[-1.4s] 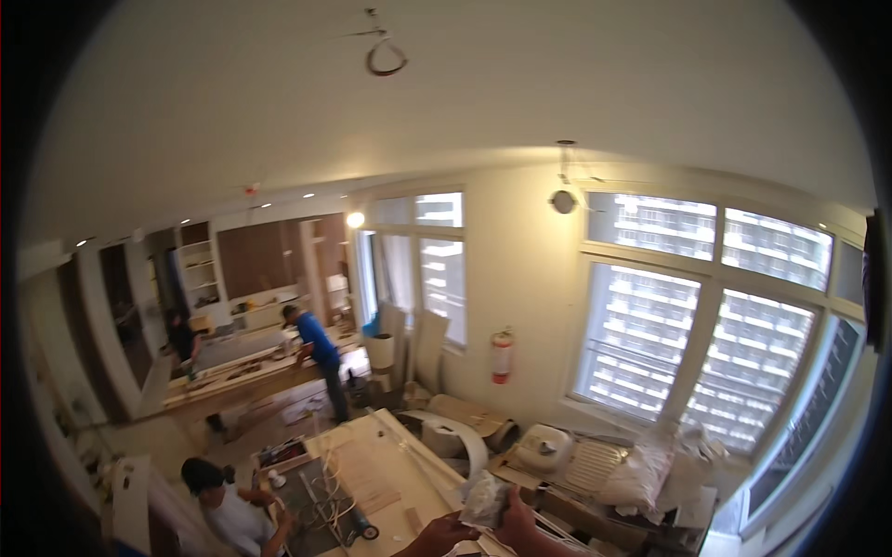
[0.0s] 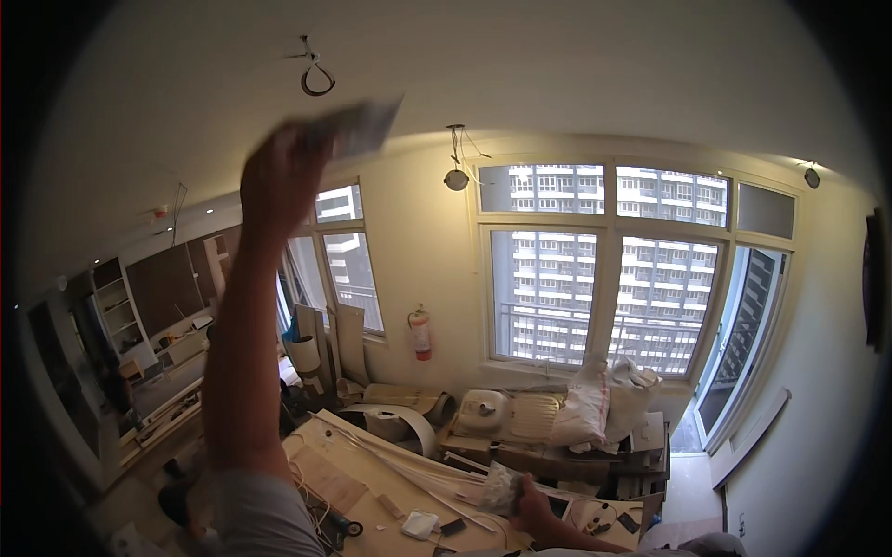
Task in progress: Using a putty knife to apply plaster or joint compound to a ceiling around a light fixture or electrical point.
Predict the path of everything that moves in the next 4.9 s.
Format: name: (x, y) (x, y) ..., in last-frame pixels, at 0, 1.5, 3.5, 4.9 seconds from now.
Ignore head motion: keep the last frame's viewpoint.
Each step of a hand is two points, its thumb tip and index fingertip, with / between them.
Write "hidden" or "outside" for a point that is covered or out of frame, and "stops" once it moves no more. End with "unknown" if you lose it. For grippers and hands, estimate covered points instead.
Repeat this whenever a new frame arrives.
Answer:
flat metal putty scraper: (355, 128) outside outside outside
scraper loaded with white putty: (500, 490) (629, 456) (631, 469) (617, 465)
left hand: (333, 133)/(312, 137) outside outside outside
right hand: (499, 500)/(514, 479) (659, 444)/(640, 439) (665, 458)/(643, 454) (649, 453)/(629, 448)

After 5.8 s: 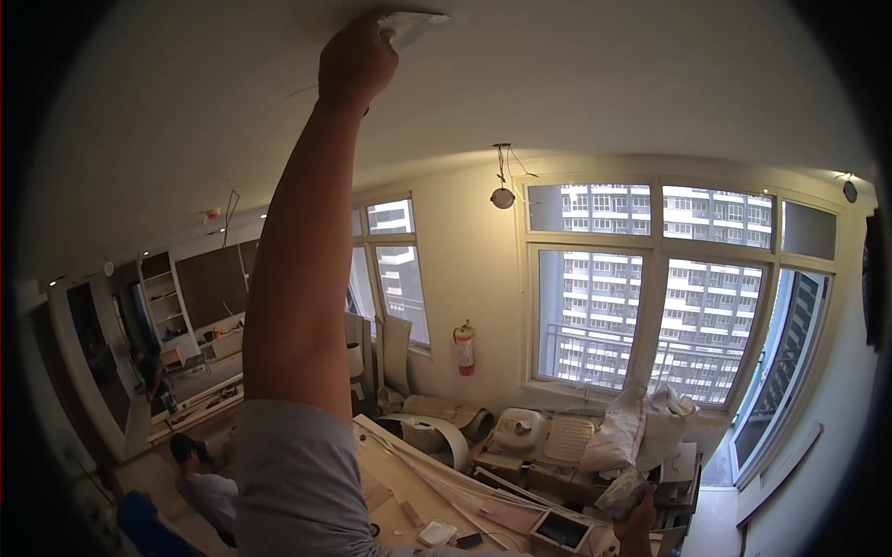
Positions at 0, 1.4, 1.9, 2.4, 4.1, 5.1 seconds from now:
flat metal putty scraper: (411, 26) outside outside outside (512, 400) hidden
scraper loaded with white putty: (622, 494) (616, 480) (628, 487) (636, 486) (598, 452) (667, 484)
left hand: (389, 26)/(376, 16) outside outside (335, 11)/outside (513, 401)/(516, 391) (531, 10)/(516, 15)
right hand: (649, 488)/(634, 483) (649, 470)/(627, 463) (662, 477)/(638, 473) (657, 479)/(644, 479) (615, 450)/(611, 442) (671, 493)/(671, 483)

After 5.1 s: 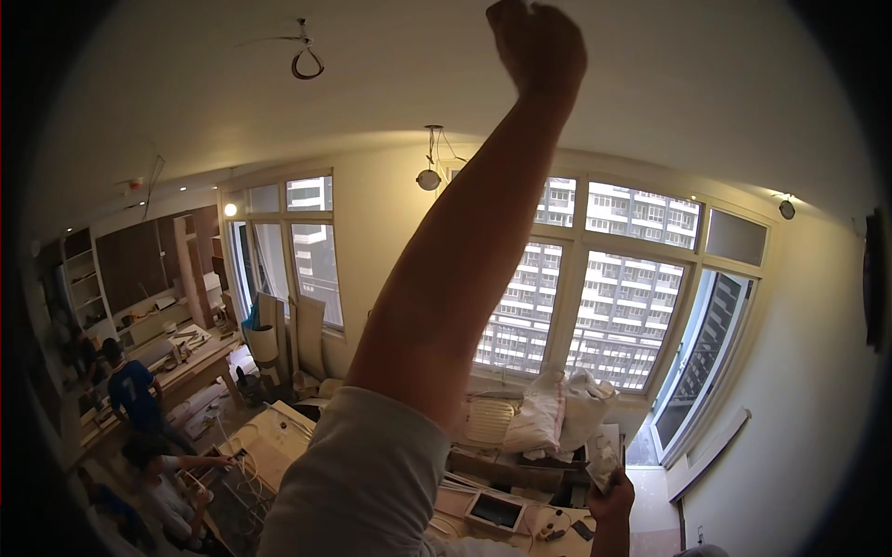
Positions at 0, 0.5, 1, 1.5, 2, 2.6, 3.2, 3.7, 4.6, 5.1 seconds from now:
flat metal putty scraper: hidden hidden outside (391, 16) outside outside outside (388, 118) (411, 14) hidden
scraper loaded with white putty: (602, 461) (597, 466) (596, 473) (589, 474) (591, 480) (590, 479) (585, 481) (556, 476) (517, 457) (553, 444)
left hand: outside outside outside (418, 10)/(410, 14) (557, 6)/(547, 11) outside outside (382, 154)/(378, 151) (434, 19)/(425, 22) (567, 5)/outside
right hand: (609, 469)/(606, 460) (588, 480)/(600, 466) (587, 483)/(599, 469) (583, 482)/(591, 468) (590, 486)/(595, 469) (581, 488)/(593, 474) (575, 491)/(588, 476) (573, 470)/(560, 464) (530, 450)/(518, 447) (567, 435)/(556, 431)

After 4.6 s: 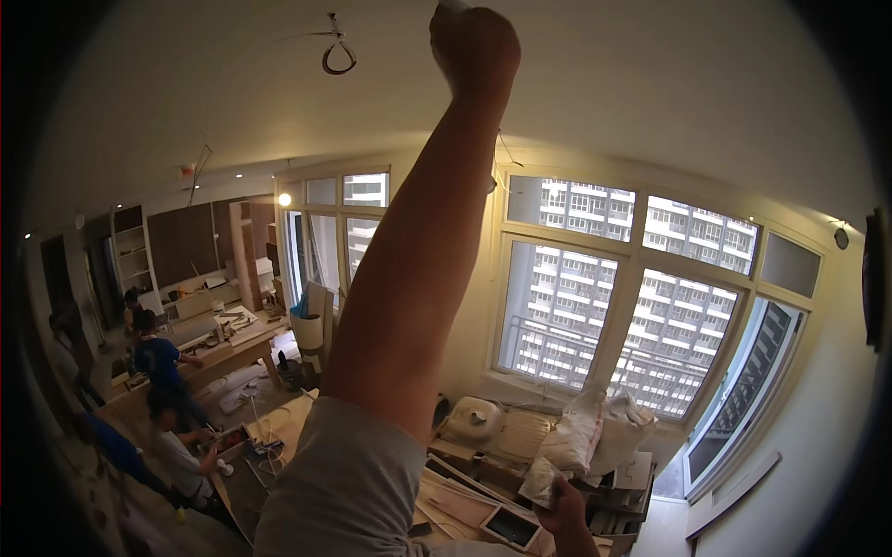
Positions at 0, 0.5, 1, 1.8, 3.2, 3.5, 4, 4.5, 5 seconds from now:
flat metal putty scraper: (452, 6) hidden hidden (457, 16) hidden (556, 8) (486, 1) (567, 130) outside
scraper loaded with white putty: (541, 482) (581, 472) (567, 467) (547, 460) (573, 468) (575, 471) (579, 473) (576, 459) (557, 459)
left hand: (476, 10)/(468, 14) outside outside (480, 32)/(462, 35) outside (581, 28)/(553, 14) (520, 4)/outside (575, 143)/(561, 123) (459, 6)/(437, 5)
right hand: (556, 477)/(544, 472) (598, 465)/(588, 459) (582, 454)/(573, 452) (562, 451)/(550, 446) (588, 461)/(579, 453) (593, 462)/(582, 457) (597, 465)/(584, 461) (591, 454)/(581, 448) (566, 454)/(556, 447)

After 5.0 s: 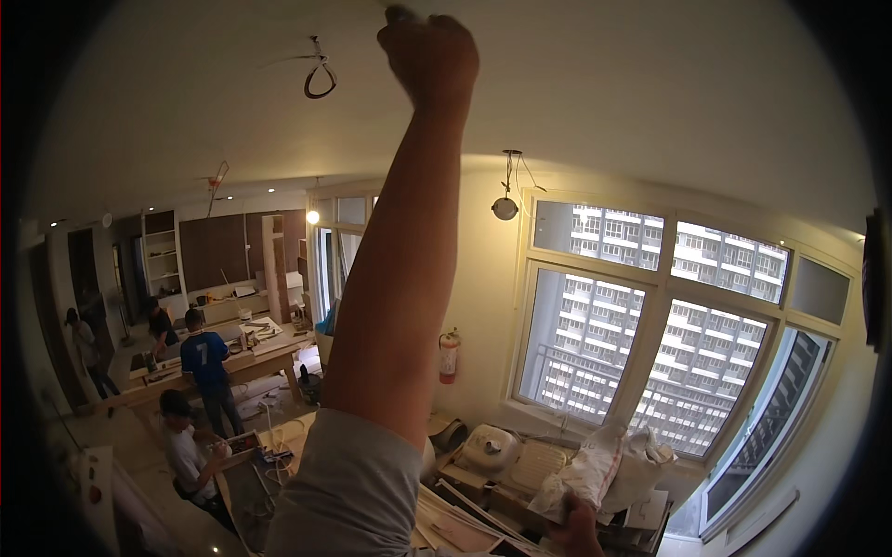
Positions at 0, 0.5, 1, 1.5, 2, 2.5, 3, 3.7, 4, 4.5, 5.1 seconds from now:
flat metal putty scraper: (397, 13) (387, 14) (376, 15) (393, 279) (425, 457) (355, 500) (299, 523) outside (203, 547) (196, 498) (197, 491)
scraper loaded with white putty: (555, 501) (560, 504) (552, 498) (540, 495) (474, 465) (389, 498) (348, 508) (347, 507) (326, 484) (312, 432) (307, 403)
left hand: (435, 22)/(416, 23) (617, 15)/outside (409, 19)/(394, 25) (600, 37)/outside (427, 470)/(429, 442) (356, 532)/(354, 496) (289, 542)/(294, 519) outside (207, 553)/(211, 556) (199, 501)/(202, 504) (200, 494)/(202, 497)
right hand: (564, 497)/(556, 489) (573, 501)/(565, 493) (565, 494)/(557, 489) (550, 497)/(546, 490) (488, 475)/(484, 463) (400, 484)/(383, 482) (360, 493)/(345, 493) (357, 494)/(344, 493) (336, 471)/(324, 471) (320, 419)/(309, 421) (313, 391)/(303, 394)

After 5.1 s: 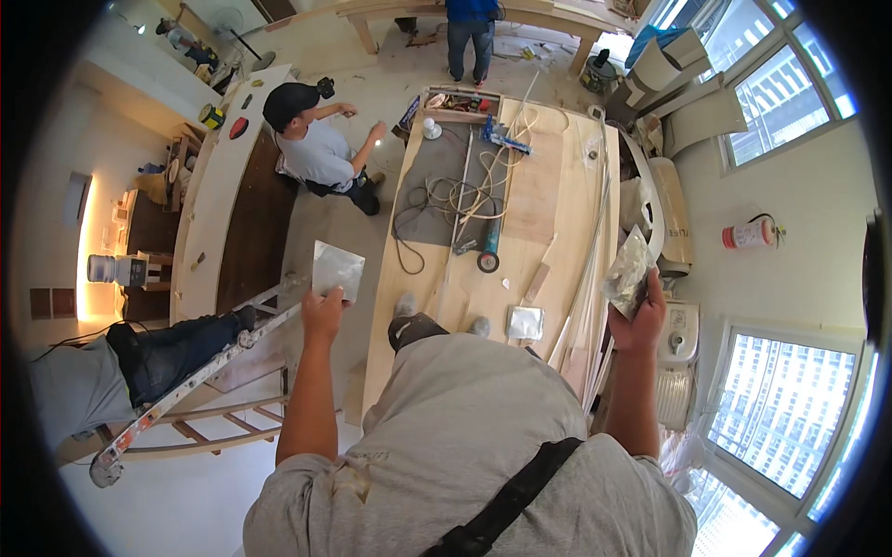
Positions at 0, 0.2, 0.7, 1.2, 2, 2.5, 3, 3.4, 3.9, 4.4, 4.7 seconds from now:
flat metal putty scraper: (336, 270) (343, 224) hidden hidden hidden hidden hidden hidden hidden hidden hidden
scraper loaded with white putty: (629, 273) (643, 266) (619, 223) (604, 195) (603, 204) (599, 205) (593, 201) (590, 200) (560, 177) (547, 170) (531, 160)
left hand: (338, 283)/(341, 279) (342, 250)/(335, 252) unknown
right hand: (656, 269)/(637, 249) (668, 273)/(649, 253) (643, 234)/(640, 223) (622, 209)/(622, 189) (597, 213)/(629, 210) (630, 210)/(620, 189) (623, 207)/(611, 187) (616, 212)/(608, 198) (593, 178)/(578, 161) (580, 169)/(562, 153) (567, 161)/(549, 147)

